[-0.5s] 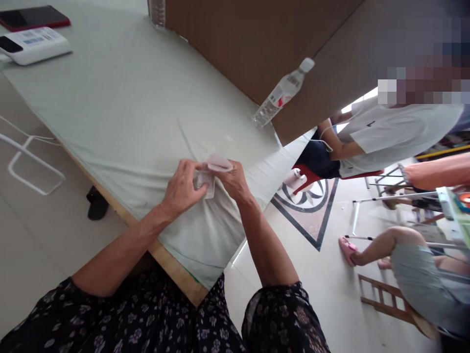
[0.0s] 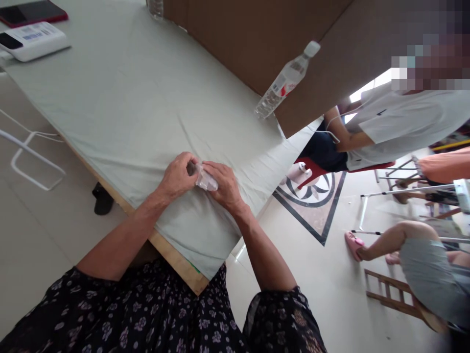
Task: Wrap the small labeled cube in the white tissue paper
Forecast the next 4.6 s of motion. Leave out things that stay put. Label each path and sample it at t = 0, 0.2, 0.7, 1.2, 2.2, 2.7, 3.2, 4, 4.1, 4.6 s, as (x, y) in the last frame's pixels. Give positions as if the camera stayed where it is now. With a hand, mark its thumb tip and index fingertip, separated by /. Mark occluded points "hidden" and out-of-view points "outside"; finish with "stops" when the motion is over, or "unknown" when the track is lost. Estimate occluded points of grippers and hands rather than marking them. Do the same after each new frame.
small labeled cube: (201, 180) (200, 183) (202, 183) (202, 181) (200, 183) (200, 178) (201, 175) (201, 172) (201, 172) (199, 167)
translucent white tissue paper: (208, 179) (208, 166) (207, 166) (205, 163) (206, 165) (205, 161) (200, 165) hidden hidden hidden
left hand: (197, 173)/(198, 163) (201, 169)/(202, 162) (203, 176)/(200, 168) (203, 177)/(205, 158) (203, 177)/(203, 154) (200, 175)/(201, 150) (202, 168)/(201, 153) (195, 163)/(199, 155) (194, 161)/(197, 153) (179, 151)/(180, 140)
right hand: (202, 182)/(196, 169) (197, 178)/(197, 173) (205, 170)/(204, 169) (202, 178)/(213, 157) (208, 181)/(220, 151) (208, 167)/(209, 154) (203, 157)/(203, 161) (194, 183)/(205, 149) (192, 178)/(201, 148) (203, 176)/(219, 145)

